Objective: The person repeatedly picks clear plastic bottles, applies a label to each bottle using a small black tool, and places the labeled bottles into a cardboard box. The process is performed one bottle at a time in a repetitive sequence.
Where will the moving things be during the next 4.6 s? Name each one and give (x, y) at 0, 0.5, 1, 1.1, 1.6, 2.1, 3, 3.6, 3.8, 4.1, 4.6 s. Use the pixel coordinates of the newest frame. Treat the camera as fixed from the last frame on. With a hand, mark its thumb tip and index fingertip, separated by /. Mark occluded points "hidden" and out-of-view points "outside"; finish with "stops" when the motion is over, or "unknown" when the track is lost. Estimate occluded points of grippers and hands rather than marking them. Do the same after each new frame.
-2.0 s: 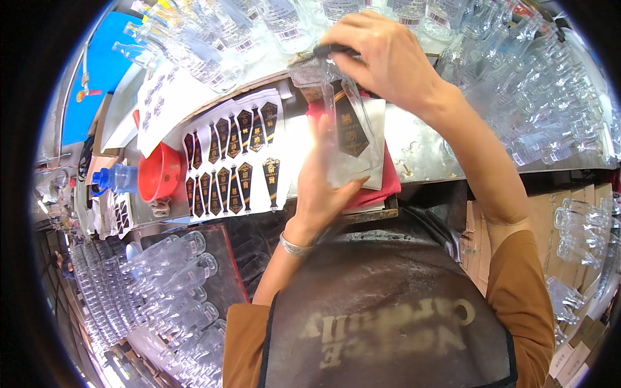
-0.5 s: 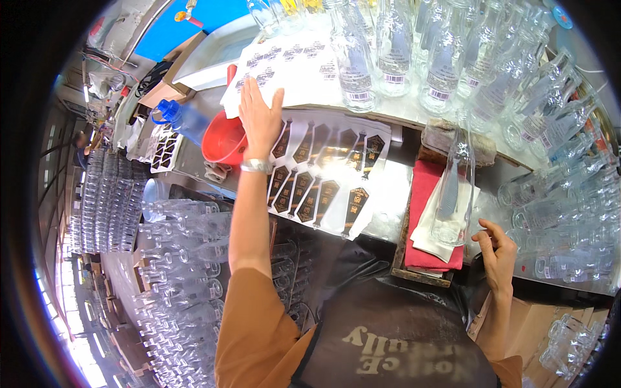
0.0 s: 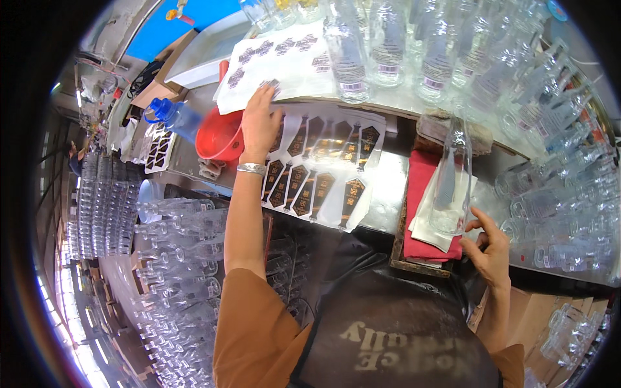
clear bottle: (453, 182) (446, 182) (444, 186) (443, 184) (444, 180) (446, 182) (447, 185) (450, 176) (452, 183) (443, 181) (437, 182)
small black squeegee card: hidden (460, 245) (461, 249) (461, 248) (464, 243) (472, 233) (447, 240) (470, 182) (476, 162) (492, 161) (461, 240)
transparent barcode label: (269, 87) (447, 135) (456, 189) (455, 189) (453, 184) (455, 191) (452, 192) (460, 173) (457, 192) (449, 189) (442, 188)
left hand: (280, 104)/(271, 88) (429, 185)/(441, 153) (441, 200)/(458, 171) (442, 200)/(459, 168) (442, 199)/(453, 167) (441, 203)/(454, 169) (431, 232)/(427, 167) (438, 232)/(417, 166) (436, 231)/(415, 166) (426, 231)/(412, 166) (421, 230)/(414, 170)
right hand: (463, 241)/(473, 210) (447, 233)/(465, 199) (446, 237)/(464, 200) (455, 233)/(467, 199) (455, 200)/(461, 174) (479, 184)/(468, 176) (464, 242)/(464, 237) (447, 206)/(444, 200) (470, 177)/(473, 169) (475, 174)/(477, 161) (467, 240)/(467, 224)

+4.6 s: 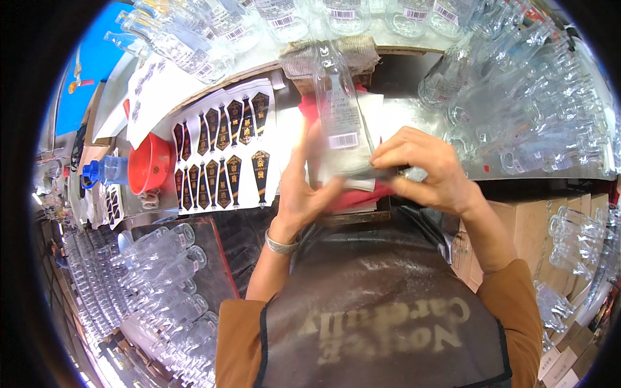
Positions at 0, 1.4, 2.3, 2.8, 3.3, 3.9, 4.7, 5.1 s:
clear bottle: (340, 118) (349, 115) (472, 214) (565, 275) (551, 274) hidden hidden hidden
small black squeegee card: (376, 174) (380, 68) (550, 254) (562, 290) (554, 288) (570, 243) (409, 205) (390, 204)
clear bottle: hidden hidden hidden hidden (569, 262) (566, 228) (343, 106) (339, 112)
left hand: (341, 177)/(301, 117) (347, 176)/(290, 119) (391, 206)/(364, 112) (450, 213)/(459, 166) (462, 209)/(468, 168) (427, 199)/(442, 161) (343, 143)/(328, 109) (336, 159)/(318, 118)
right hand: (387, 172)/(375, 153) (367, 91)/(358, 74) (466, 220)/(471, 190) (584, 274)/(584, 276) (575, 274)/(576, 279) (587, 225)/(590, 227) (382, 145)/(383, 106) (359, 153)/(364, 123)

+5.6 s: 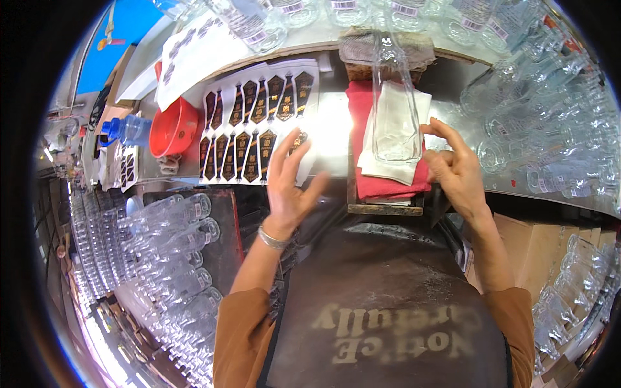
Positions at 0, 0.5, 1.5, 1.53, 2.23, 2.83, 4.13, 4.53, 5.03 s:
small black squeegee card: (439, 202) (453, 207) (428, 115) (426, 113) (429, 156) (437, 182) (435, 192) (433, 188) (443, 151)
black and gold tie-shaped label: (297, 144) (290, 163) (394, 115) (395, 115) (392, 128) (389, 123) (385, 119) (386, 111) (389, 115)
left hand: (322, 171)/(309, 141) (277, 178)/(284, 168) (399, 132)/(360, 78) (398, 132)/(358, 77) (391, 104)/(387, 56) (394, 125)/(385, 75) (377, 126)/(362, 86) (381, 127)/(363, 85) (391, 137)/(366, 86)
right hand: (425, 153)/(430, 123) (443, 159)/(436, 136) (395, 59)/(409, 58) (396, 60)/(409, 60) (399, 98)/(399, 85) (406, 133)/(407, 96) (408, 130)/(406, 110) (406, 130)/(406, 109) (463, 111)/(439, 116)

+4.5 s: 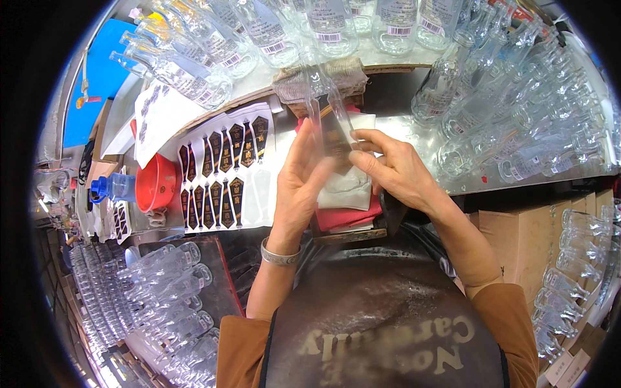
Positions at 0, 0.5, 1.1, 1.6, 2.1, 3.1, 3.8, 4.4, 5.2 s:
small black squeegee card: (393, 207) (402, 166) (342, 94) (354, 90) (365, 86) (374, 138) (384, 106) (340, 76) (358, 87)
clear bottle: (333, 131) (337, 136) (341, 141) (341, 139) (340, 136) (344, 143) (343, 139) (346, 138) (338, 136)
black and gold tie-shaped label: (335, 141) (338, 144) (343, 146) (344, 146) (342, 145) (343, 149) (345, 147) (348, 145) (340, 140)
left hand: (329, 159)/(309, 121) (340, 167)/(312, 121) (353, 174)/(313, 125) (350, 176)/(310, 125) (318, 92)/(318, 115) (312, 97)/(332, 105) (312, 93)/(336, 101) (283, 98)/(322, 101) (346, 198)/(305, 134)
right hand: (353, 157)/(355, 134) (415, 121)/(393, 132) (341, 82)/(325, 64) (337, 118)/(317, 108) (377, 74)/(370, 60) (324, 87)/(351, 117) (387, 88)/(374, 81) (337, 82)/(316, 68) (357, 113)/(347, 96)

